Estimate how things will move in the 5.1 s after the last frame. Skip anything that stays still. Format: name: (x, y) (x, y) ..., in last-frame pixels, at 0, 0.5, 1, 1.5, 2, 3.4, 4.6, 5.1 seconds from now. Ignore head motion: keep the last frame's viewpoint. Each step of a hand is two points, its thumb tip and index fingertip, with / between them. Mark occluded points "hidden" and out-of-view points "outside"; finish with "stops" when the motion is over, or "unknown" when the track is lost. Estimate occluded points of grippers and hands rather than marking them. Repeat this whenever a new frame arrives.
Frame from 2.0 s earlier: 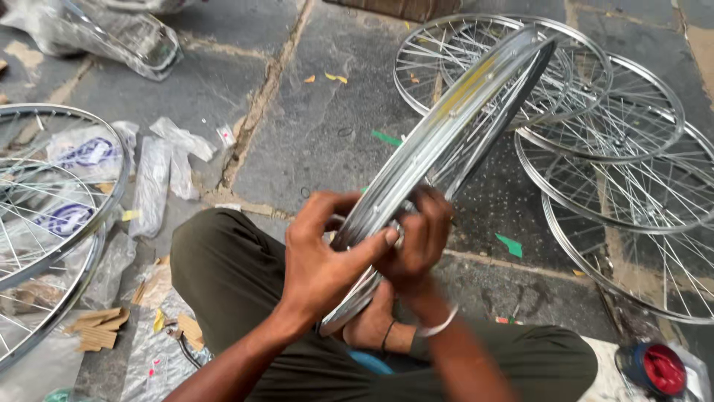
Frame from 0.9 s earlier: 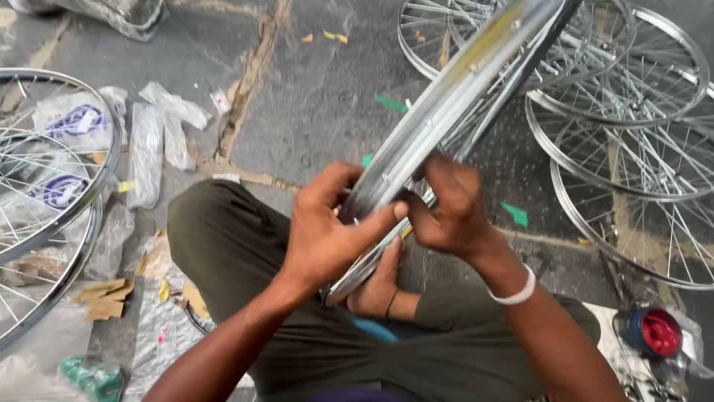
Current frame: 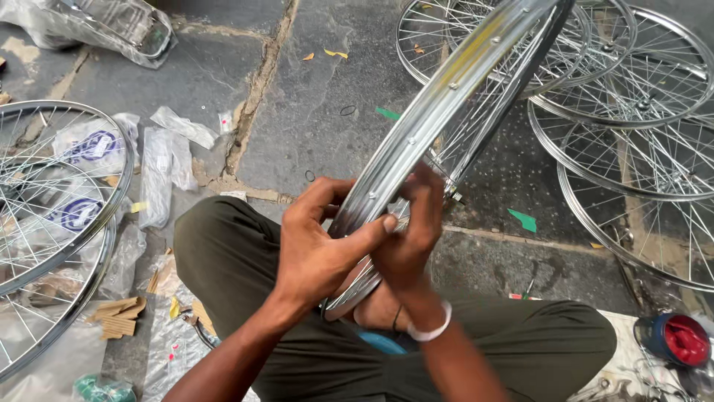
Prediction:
silver spoked bicycle wheel: (448, 151) (431, 144) (445, 149) (442, 162) (443, 159) (424, 144) (439, 139) (440, 154)
small metal spoke wrench: hidden (395, 224) (382, 243) hidden hidden hidden (397, 227) hidden
left hand: (390, 220)/(368, 183) (359, 267)/(344, 210) (363, 261)/(342, 229) (375, 280)/(356, 220) (369, 266)/(348, 223) (361, 258)/(328, 198) (355, 285)/(327, 229) (373, 250)/(346, 195)
right hand: (369, 208)/(391, 189) (397, 225)/(413, 202) (359, 237)/(365, 210) (381, 252)/(382, 215) (350, 254)/(363, 235) (345, 242)/(362, 220) (396, 231)/(400, 214) (378, 233)/(371, 201)

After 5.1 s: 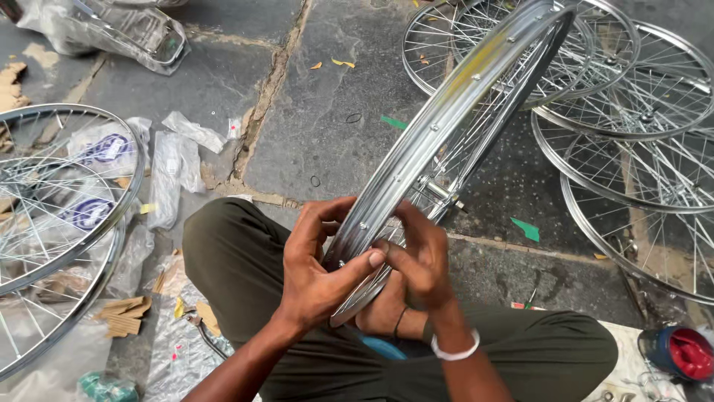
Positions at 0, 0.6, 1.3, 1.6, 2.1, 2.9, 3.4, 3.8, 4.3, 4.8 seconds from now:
silver spoked bicycle wheel: (444, 162) (445, 162) (441, 165) (435, 164) (442, 158) (443, 164) (459, 158) (444, 172) (430, 180) (412, 192)
small metal spoke wrench: hidden hidden (390, 229) hidden hidden (370, 240) (395, 246) (410, 250) (426, 254) (425, 277)
left hand: (379, 253)/(353, 200) (370, 248)/(352, 222) (309, 237)/(331, 225) (335, 257)/(337, 250) (339, 250)/(335, 248) (336, 234)/(339, 236) (362, 251)/(365, 243) (416, 198)/(400, 150) (352, 300)/(333, 278) (392, 229)/(372, 201)
right hand: (383, 238)/(377, 207) (365, 239)/(353, 209) (386, 242)/(407, 217) (364, 265)/(361, 238) (359, 260)/(357, 241) (356, 248)/(366, 241) (366, 259)/(380, 243) (365, 261)/(373, 244) (428, 263)/(427, 260) (429, 273)/(426, 274)

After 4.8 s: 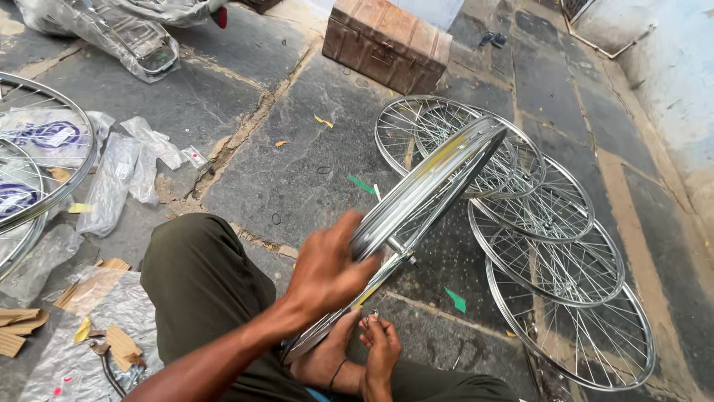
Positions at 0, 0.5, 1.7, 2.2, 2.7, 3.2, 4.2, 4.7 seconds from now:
silver spoked bicycle wheel: (399, 229) (402, 228) (411, 223) (404, 227) (407, 226) (409, 223) (429, 215) (420, 228)
small metal spoke wrench: (371, 319) (380, 312) (387, 260) (392, 262) hidden hidden (403, 257) (403, 257)
left hand: (379, 256)/(363, 230) (328, 319)/(317, 299) (372, 277)/(361, 228) (373, 276)/(355, 248) (370, 272)/(364, 235) (373, 276)/(369, 237) (380, 271)/(365, 242) (377, 278)/(375, 245)
right hand: (376, 317)/(372, 317) (381, 314)/(377, 314) (363, 250)/(385, 232) (373, 266)/(372, 253) (368, 254)/(383, 234) (362, 270)/(380, 249) (376, 256)/(373, 231) (370, 269)/(383, 246)

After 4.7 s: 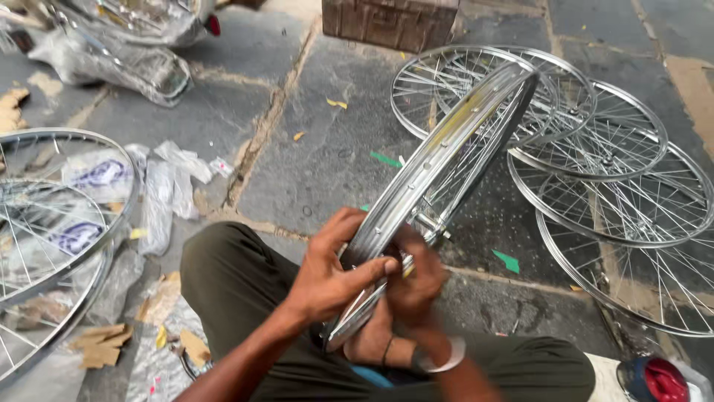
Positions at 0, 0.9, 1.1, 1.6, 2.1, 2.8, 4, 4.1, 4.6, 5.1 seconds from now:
silver spoked bicycle wheel: (431, 195) (444, 180) (438, 179) (433, 180) (425, 190) (426, 190) (436, 183) (438, 182) (430, 182) (437, 179)
small metal spoke wrench: (420, 230) (418, 230) (407, 228) (418, 214) hidden hidden hidden hidden hidden hidden
left hand: (388, 260)/(383, 223) (391, 252)/(377, 220) (392, 247)/(374, 208) (377, 284)/(365, 230) (358, 285)/(343, 254) (362, 294)/(360, 261) (377, 296)/(355, 273) (376, 294)/(357, 271) (372, 292)/(369, 253) (379, 289)/(347, 251)
right hand: (383, 249)/(396, 221) (394, 251)/(381, 220) (388, 219)/(404, 199) (413, 227)/(418, 214) (368, 280)/(354, 255) (364, 291)/(375, 265) (395, 271)/(375, 256) (393, 281)/(374, 265) (364, 293)/(390, 262) (383, 281)/(365, 266)

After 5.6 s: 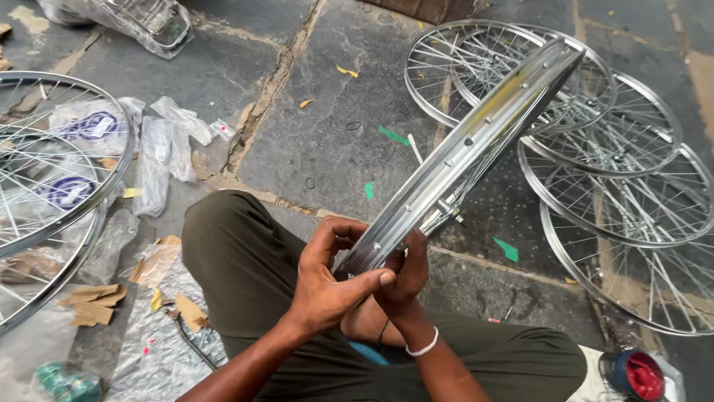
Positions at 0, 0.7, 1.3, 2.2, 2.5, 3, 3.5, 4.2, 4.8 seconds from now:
silver spoked bicycle wheel: (453, 176) (449, 184) (454, 181) (462, 187) (450, 188) (450, 185) (453, 181) (458, 177) (455, 184)
left hand: (390, 278)/(368, 233) (383, 279)/(371, 247) (382, 275)/(372, 239) (399, 276)/(383, 228) (385, 266)/(367, 232) (386, 270)/(378, 231) (383, 271)/(379, 228) (392, 273)/(383, 237) (339, 250)/(372, 234)
right hand: (381, 262)/(400, 230) (382, 264)/(377, 237) (373, 250)/(379, 223) (409, 249)/(427, 227) (385, 263)/(377, 225) (382, 261)/(397, 236) (370, 266)/(391, 236) (428, 205)/(417, 192) (430, 198)/(425, 176)

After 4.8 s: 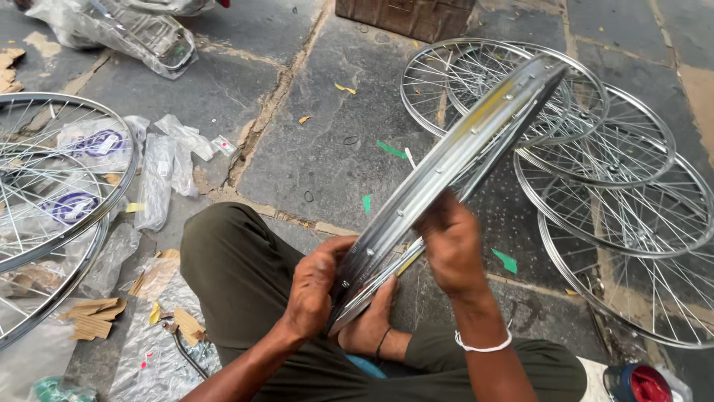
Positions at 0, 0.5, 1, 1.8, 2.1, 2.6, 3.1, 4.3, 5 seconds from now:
small metal spoke wrench: hidden (398, 251) hidden hidden hidden (386, 274) (399, 246) hidden hidden
left hand: (329, 256)/(364, 239) (354, 266)/(360, 248) (363, 252)/(367, 222) (368, 276)/(347, 236) (375, 290)/(369, 246) (376, 273)/(359, 233) (379, 277)/(361, 242) (376, 275)/(360, 229) (370, 281)/(357, 247)
right hand: (421, 202)/(417, 180) (412, 260)/(416, 246) (387, 241)/(377, 231) (353, 254)/(373, 235) (370, 271)/(379, 254) (357, 265)/(380, 247) (383, 254)/(383, 229) (374, 239)/(385, 228) (374, 258)/(371, 240)

